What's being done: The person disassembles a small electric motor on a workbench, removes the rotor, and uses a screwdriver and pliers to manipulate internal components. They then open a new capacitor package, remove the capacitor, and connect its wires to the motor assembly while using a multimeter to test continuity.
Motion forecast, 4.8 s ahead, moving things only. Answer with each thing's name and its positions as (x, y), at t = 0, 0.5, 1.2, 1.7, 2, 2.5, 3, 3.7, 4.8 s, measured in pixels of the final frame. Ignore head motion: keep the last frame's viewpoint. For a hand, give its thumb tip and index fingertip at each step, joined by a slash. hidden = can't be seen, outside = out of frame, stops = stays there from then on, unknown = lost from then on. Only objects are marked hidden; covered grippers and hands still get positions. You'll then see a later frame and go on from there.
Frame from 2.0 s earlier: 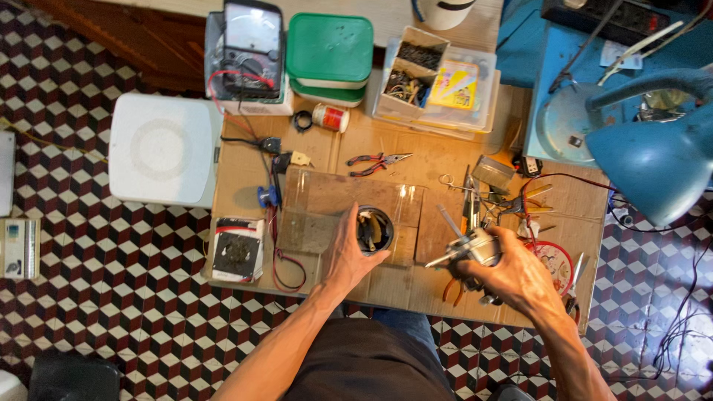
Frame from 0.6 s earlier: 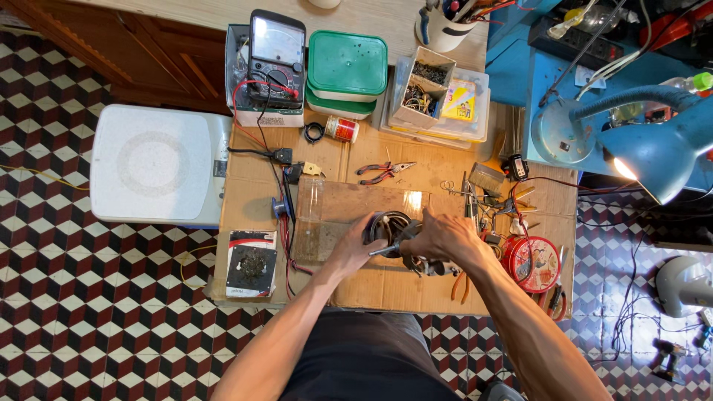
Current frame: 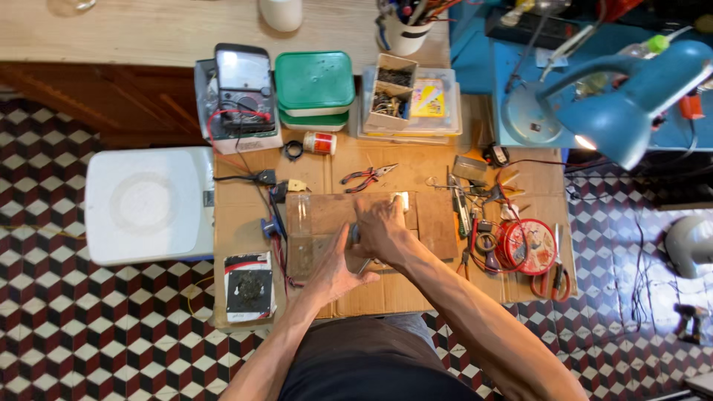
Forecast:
small metal electric motor: (359, 243) (387, 233) (380, 227) (392, 236) stops
left hand: (378, 281)/(344, 222) (383, 259)/(388, 202) (397, 248)/(367, 207) (379, 268)/(330, 242) (455, 262)/(455, 244) (475, 277)/(464, 273) (412, 302)/(398, 294) (434, 289)/(424, 271) (588, 334)/(580, 326)
right hand: (353, 250)/(358, 191) (419, 252)/(416, 234) (401, 247)/(391, 221) (508, 230)/(495, 236) (562, 221)/(536, 220) (551, 298)/(555, 290) (462, 284)/(458, 267) (472, 283)/(461, 271) (639, 333)/(620, 333)

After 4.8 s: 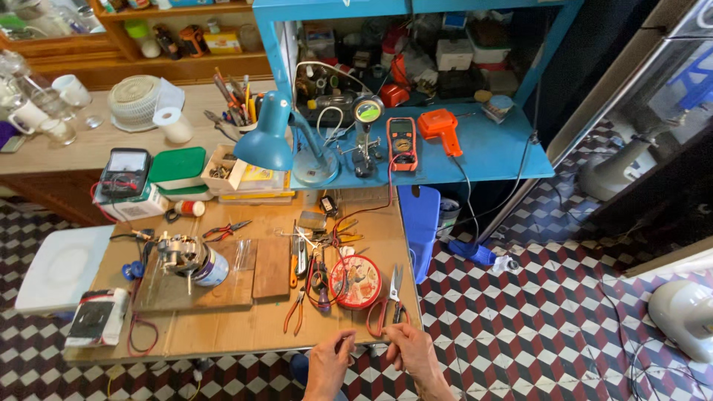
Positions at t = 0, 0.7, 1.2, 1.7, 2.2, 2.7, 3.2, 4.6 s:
purple-handled screwdriver: (323, 296) (323, 296) (323, 296) (323, 296) (323, 296) (330, 304) (337, 312) (201, 239)
left hand: (351, 339)/(352, 334) (304, 349)/(301, 355) (226, 334)/(230, 337) (188, 289)/(193, 292) (195, 286)/(200, 292) (186, 292)/(187, 295) (148, 280)/(154, 277) (172, 255)/(183, 232)
right hand: (391, 330)/(384, 336) (352, 317)/(351, 320) (308, 307)/(308, 314) (307, 325)/(307, 330) (292, 323)/(292, 330) (300, 285)/(309, 282) (324, 308)/(339, 311) (188, 237)/(209, 236)

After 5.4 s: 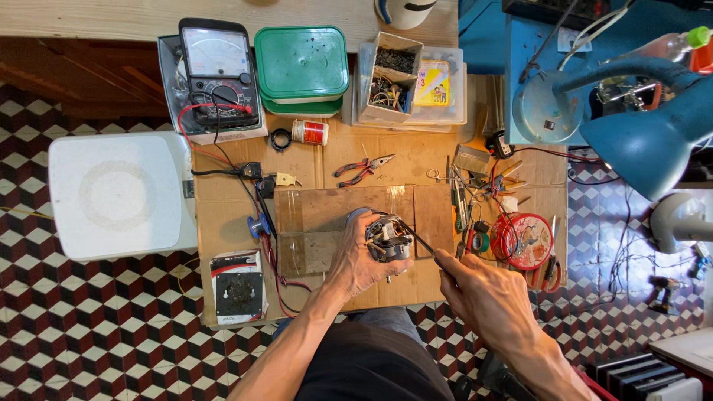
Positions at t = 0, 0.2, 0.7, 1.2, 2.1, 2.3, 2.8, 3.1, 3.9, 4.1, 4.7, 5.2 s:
small open tin can with blue label: (359, 218) (352, 220) (344, 220) (343, 214) (341, 211) (341, 212) (335, 213) (332, 210) (347, 213) (371, 220) hidden hidden
purple-handled screwdriver: (440, 258) (437, 247) (423, 241) (427, 230) (427, 230) (430, 228) (450, 243) (433, 234) (439, 200) (444, 210) (431, 206) (445, 213)
left hand: (408, 271)/(377, 215) (399, 268)/(372, 215) (398, 261)/(364, 215) (400, 257)/(366, 210) (397, 257)/(363, 209) (396, 256)/(365, 207) (395, 261)/(361, 212) (393, 259)/(361, 213) (407, 264)/(367, 207) (393, 249)/(359, 191) (414, 207)/(410, 196) (426, 217)/(421, 204)
right hand: (446, 278)/(440, 250) (436, 252)/(438, 241) (417, 241)/(421, 239) (419, 224)/(422, 228) (423, 230)/(443, 244) (418, 230)/(442, 239) (418, 224)/(420, 238) (425, 232)/(434, 242) (412, 195)/(423, 175) (439, 206)/(453, 183) (434, 203)/(441, 196) (446, 205)/(449, 195)

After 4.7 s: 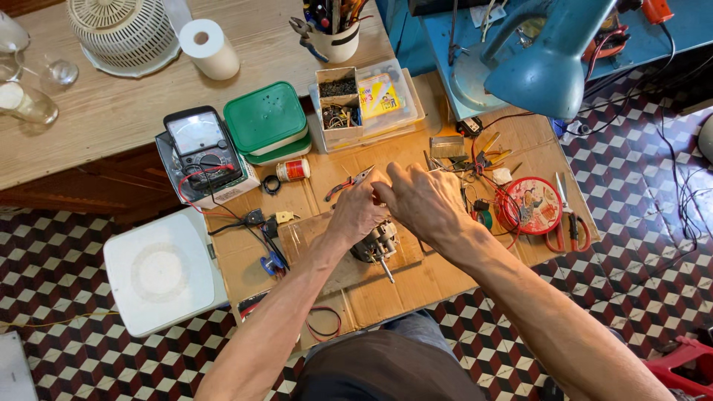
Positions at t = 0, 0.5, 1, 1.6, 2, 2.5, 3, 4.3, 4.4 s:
purple-handled screwdriver: (384, 196) (389, 196) (396, 203) (400, 185) (394, 180) hidden hidden hidden hidden
left hand: (386, 204)/(380, 196) (400, 211)/(394, 201) (405, 218)/(402, 204) (401, 214)/(389, 204) (394, 207)/(381, 198) (384, 209)/(372, 203) (369, 218)/(369, 209) (366, 219)/(360, 209) (372, 212)/(368, 207)
right hand: (384, 192)/(394, 185) (386, 188)/(391, 180) (389, 204)/(383, 183) (390, 189)/(404, 175) (381, 180)/(394, 172) (376, 182)/(382, 176) stops

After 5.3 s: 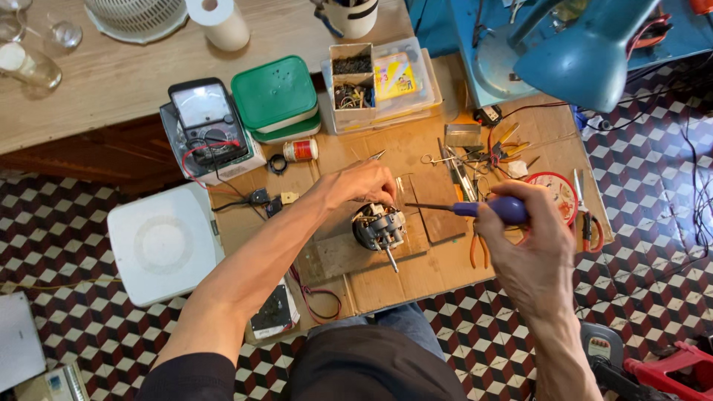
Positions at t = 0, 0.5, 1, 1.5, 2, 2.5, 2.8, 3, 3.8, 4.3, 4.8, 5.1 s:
small metal electric motor: (379, 227) (379, 227) (379, 227) (378, 241) (375, 240) (374, 239) (374, 239) (373, 239) (365, 240) (356, 241) (342, 242) (340, 240)
purple-handled screwdriver: (485, 209) (454, 264) (437, 268) (427, 273) (422, 276) (416, 276) (417, 278) (415, 276) (406, 270) (423, 273) (429, 274) (429, 271)
left hand: (387, 205)/(391, 202) (386, 204)/(390, 200) (394, 193)/(391, 187) (388, 271)/(364, 215) (393, 266)/(370, 213) (390, 265)/(368, 214) (390, 265)/(367, 214) (391, 265)/(366, 213) (392, 264)/(369, 212) (390, 266)/(367, 213) (392, 272)/(366, 216) (392, 273)/(366, 217)
right hand: (482, 210)/(500, 190) (454, 268)/(465, 251) (435, 272)/(446, 255) (424, 277)/(435, 262) (417, 279)/(429, 264) (413, 278)/(424, 261) (407, 283)/(427, 266) (401, 280)/(423, 265) (400, 280)/(416, 269) (396, 262)/(409, 273) (401, 265)/(408, 277) (395, 265)/(414, 280)

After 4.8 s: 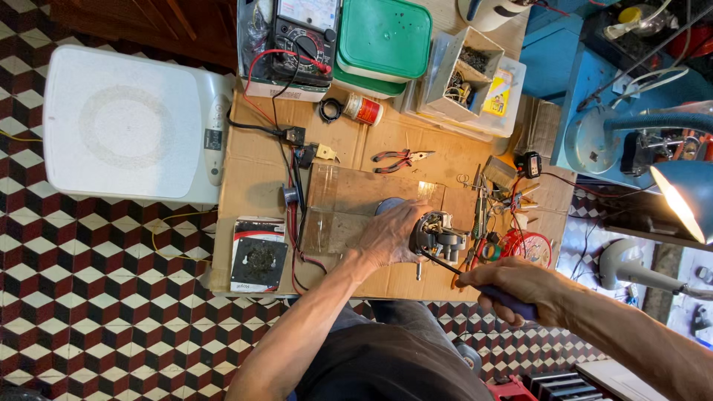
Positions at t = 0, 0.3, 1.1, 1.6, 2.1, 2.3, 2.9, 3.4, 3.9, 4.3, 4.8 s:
small metal electric motor: (437, 236) (436, 232) (428, 240) (427, 239) (428, 243) (454, 258) (592, 352) (617, 368) stops
purple-handled screwdriver: (494, 293) (498, 291) (490, 282) (503, 296) (470, 268) (475, 269) (537, 286) (525, 280) hidden hidden hidden
left hand: (427, 268)/(428, 207) (429, 269)/(426, 207) (424, 266)/(423, 209) (429, 269)/(425, 212) (429, 264)/(426, 208) (438, 276)/(432, 209) (499, 287)/(495, 263) (470, 265)/(455, 251) (467, 258)/(462, 249) (479, 264)/(467, 248) (483, 268)/(474, 258)
right hand: (470, 275)/(461, 285) (464, 272)/(469, 290) (471, 265)/(473, 285) (474, 275)/(469, 284) (498, 286)/(474, 254) (470, 280)/(475, 248) (526, 267)/(541, 258) (514, 280)/(528, 259) (509, 268)/(516, 257) (516, 266)/(516, 253) (538, 279)/(541, 258)

